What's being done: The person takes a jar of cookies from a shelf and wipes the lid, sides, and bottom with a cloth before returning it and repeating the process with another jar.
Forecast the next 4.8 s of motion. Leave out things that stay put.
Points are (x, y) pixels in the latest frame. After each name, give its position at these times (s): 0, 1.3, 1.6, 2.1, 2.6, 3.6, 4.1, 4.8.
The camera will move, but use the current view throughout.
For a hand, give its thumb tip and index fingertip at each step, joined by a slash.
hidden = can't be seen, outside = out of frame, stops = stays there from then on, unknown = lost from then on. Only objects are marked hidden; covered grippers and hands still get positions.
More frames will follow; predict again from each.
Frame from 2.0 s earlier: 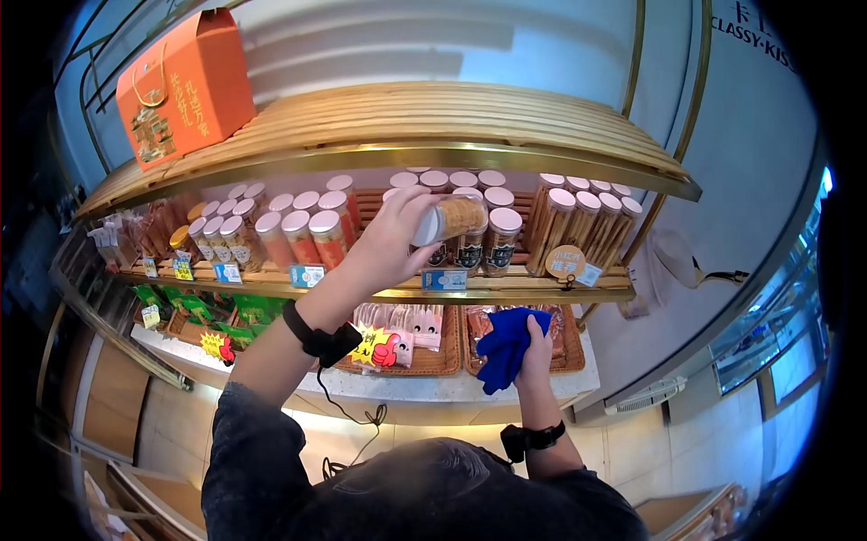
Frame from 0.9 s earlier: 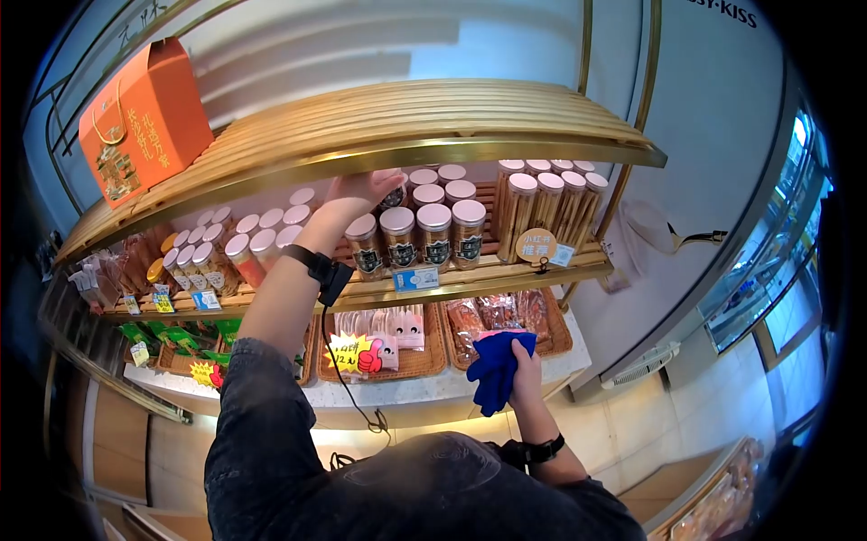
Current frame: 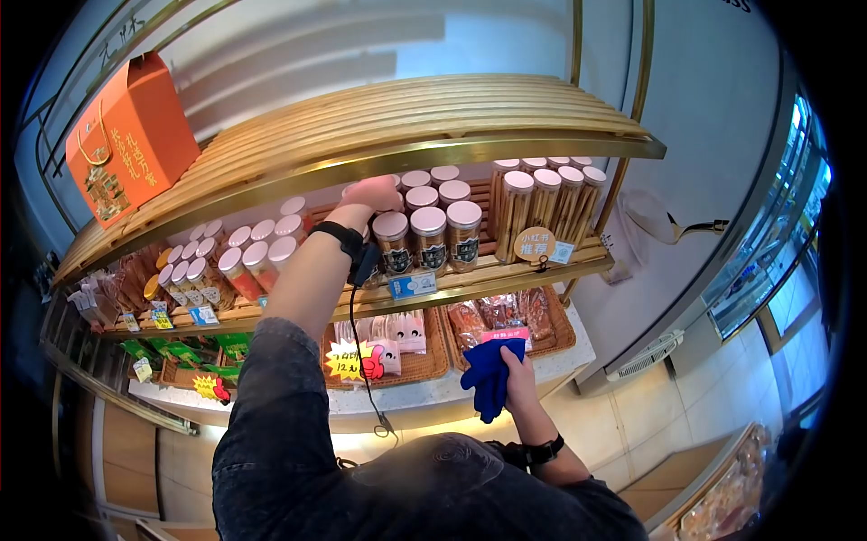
clear cookie jar with white lid: (385, 188) (358, 201) stops
clear cookie jar with white lid: hidden hidden hidden (262, 258) (364, 374) (466, 398) (454, 389) (451, 357)
blue cleaning cloth: (490, 376) (493, 385) (494, 387) (487, 361) (418, 347) (517, 341) (537, 366) (493, 340)
left hand: (401, 206)/(389, 192) (368, 211)/(354, 203) (341, 200)/(324, 200) (224, 272)/(208, 260) (309, 385)/(321, 352) (451, 410)/(417, 365) (439, 396)/(411, 361) (494, 368)/(452, 334)
right hand: (505, 343)/(491, 345) (510, 351)/(497, 351) (513, 349)/(493, 351) (523, 322)/(486, 313) (406, 416)/(410, 343) (529, 334)/(520, 338) (590, 385)/(523, 385) (499, 331)/(480, 316)

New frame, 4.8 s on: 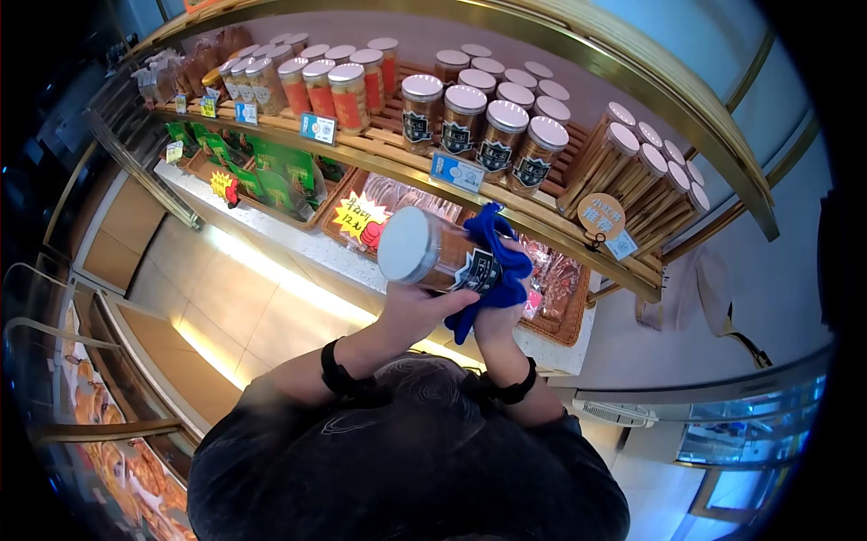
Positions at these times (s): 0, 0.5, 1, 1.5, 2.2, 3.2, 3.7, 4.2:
clear cookie jar with white lid: (438, 257) (431, 294) (407, 318) (388, 319) (368, 308) (372, 282) (325, 275) (286, 260)
blue cleaning cloth: (494, 270) (529, 276) (428, 258) (427, 264) (386, 289) (407, 269) (345, 252) (309, 229)
left hand: (474, 300)/(456, 235) (442, 326)/(437, 250) (401, 336)/(419, 271) (377, 336)/(405, 278) (364, 340)/(397, 303) (367, 308)/(368, 264) (312, 296)/(333, 255) (249, 297)/(306, 267)
right hand: (507, 264)/(498, 238) (567, 265)/(524, 227) (447, 294)/(437, 264) (438, 285)/(435, 257) (385, 325)/(381, 278) (420, 234)/(412, 231) (327, 283)/(360, 226) (285, 259)/(329, 205)

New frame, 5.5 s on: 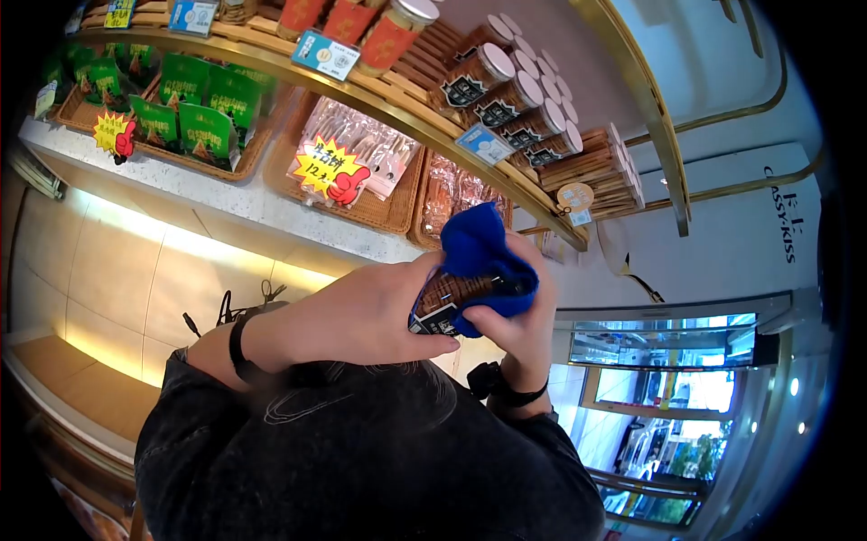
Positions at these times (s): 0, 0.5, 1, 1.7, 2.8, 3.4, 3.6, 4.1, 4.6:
clear cookie jar with white lid: (458, 295) (459, 298) (446, 313) (459, 312) (456, 315) (440, 294) (441, 294) (451, 279) (428, 237)
blue cleaning cloth: (488, 257) (496, 262) (486, 279) (503, 289) (520, 289) (502, 282) (499, 268) (510, 277) (457, 270)
left hand: (452, 345)/(450, 258) (453, 339)/(452, 261) (443, 360)/(441, 278) (452, 371)/(456, 288) (448, 310)/(468, 313) (434, 282)/(454, 279) (434, 284)/(456, 281) (443, 264)/(466, 268) (422, 225)/(450, 213)
right hand: (484, 285)/(501, 231) (478, 297)/(513, 243) (481, 302)/(500, 258) (485, 317)/(522, 265) (480, 313)/(534, 258) (457, 309)/(536, 237) (468, 280)/(515, 230) (451, 314)/(544, 234) (392, 380)/(447, 265)

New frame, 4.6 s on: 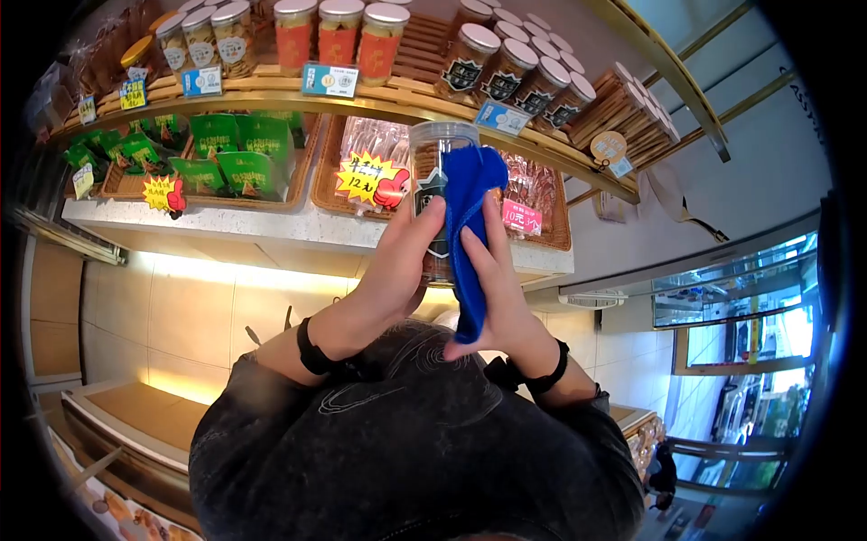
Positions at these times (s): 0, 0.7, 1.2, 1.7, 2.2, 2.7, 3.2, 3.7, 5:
clear cookie jar with white lid: (442, 203) (422, 197) (432, 201) (454, 218) (502, 257) (497, 240) (496, 236) (494, 244) (492, 261)
blue cleaning cloth: (470, 225) (480, 267) (488, 246) (514, 241) (579, 225) (530, 229) (503, 269) (506, 290) (492, 284)
left hand: (429, 193)/(459, 179) (424, 201)/(424, 170) (438, 221)/(425, 181) (465, 240)/(450, 181) (483, 232)/(515, 203) (470, 206)/(513, 201) (473, 200)/(507, 207) (460, 207)/(508, 212) (478, 233)/(492, 198)
right hand: (433, 342)/(457, 221) (564, 263)/(487, 215) (462, 259)/(470, 209) (505, 237)/(522, 184) (580, 210)/(635, 197) (527, 249)/(538, 201) (506, 306)/(506, 258) (499, 329)/(505, 285) (493, 318)/(495, 281)

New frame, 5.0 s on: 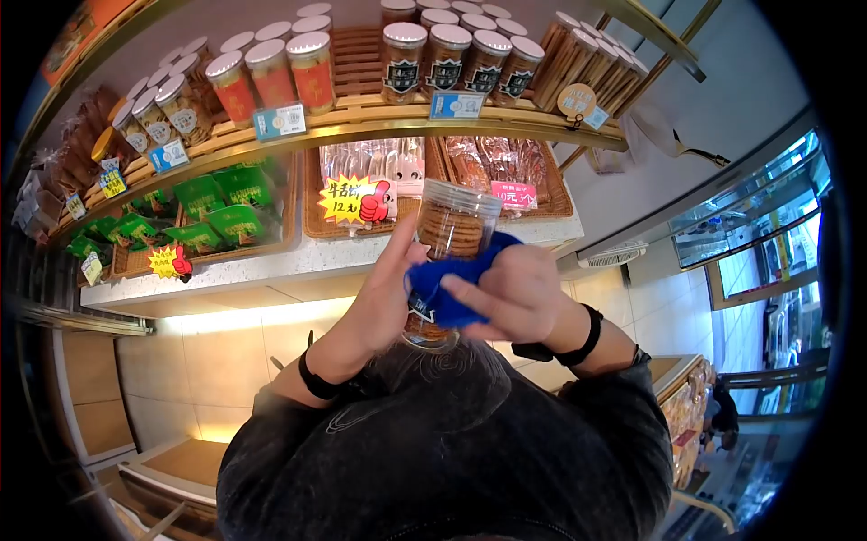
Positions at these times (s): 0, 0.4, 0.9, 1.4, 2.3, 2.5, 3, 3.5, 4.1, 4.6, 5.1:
clear cookie jar with white lid: (447, 262) (460, 258) (480, 266) (467, 276) (448, 267) (445, 272) (407, 301) (395, 299) (474, 227) (527, 200) (568, 230)
blue cleaning cloth: (451, 285) (460, 334) (492, 278) (490, 266) (474, 244) (451, 288) (429, 270) (411, 344) (514, 306) (581, 246) (597, 198)
left hand: (416, 241)/(439, 197) (425, 235)/(461, 205) (454, 240)/(475, 216) (433, 236)/(475, 226) (417, 223)/(456, 218) (414, 230)/(455, 224) (369, 256)/(419, 243) (345, 258)/(410, 255) (428, 185)/(480, 192) (483, 162)/(530, 170) (547, 201)/(561, 194)
right hand: (464, 317)/(449, 283) (471, 358)/(449, 336) (497, 309)/(488, 272) (494, 291)/(490, 251) (476, 284)/(465, 240) (466, 319)/(442, 282) (440, 297)/(421, 252) (427, 364)/(397, 339) (522, 329)/(501, 311) (591, 276)/(578, 244) (574, 205)/(567, 185)

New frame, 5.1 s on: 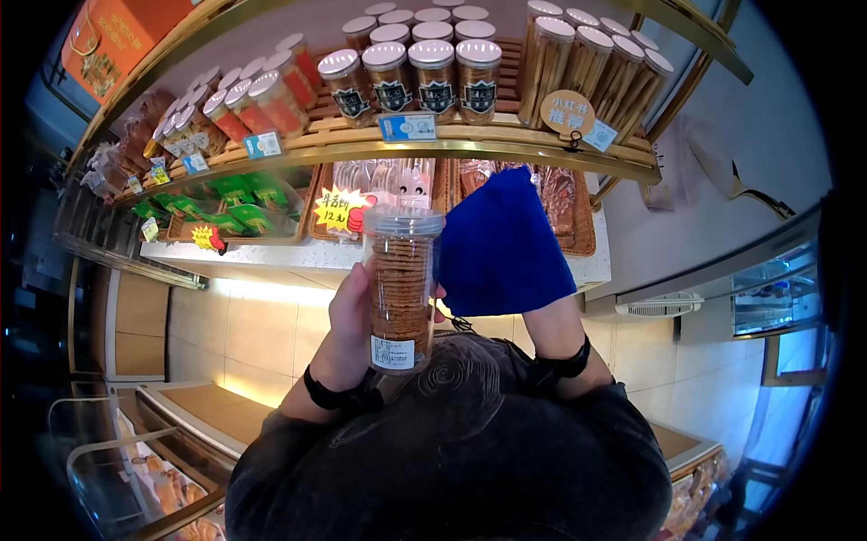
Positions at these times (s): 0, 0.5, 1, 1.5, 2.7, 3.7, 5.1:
clear cookie jar with white lid: (402, 288) (432, 285) (411, 302) (349, 318) (350, 255) (402, 260) (408, 241)
blue cleaning cloth: (503, 249) (472, 260) (457, 306) (403, 291) (421, 256) (436, 221) (413, 179)
left hand: (350, 253)/(423, 241) (397, 252)/(421, 222) (385, 264)/(411, 221) (316, 282)/(341, 225) (305, 276)/(337, 215) (359, 225)/(400, 207) (422, 281)/(392, 201)
right hand: (460, 255)/(450, 229) (458, 290)/(464, 239) (448, 328)/(435, 310) (384, 328)/(370, 306) (421, 279)/(419, 242) (417, 247)/(417, 218) (435, 198)/(419, 161)

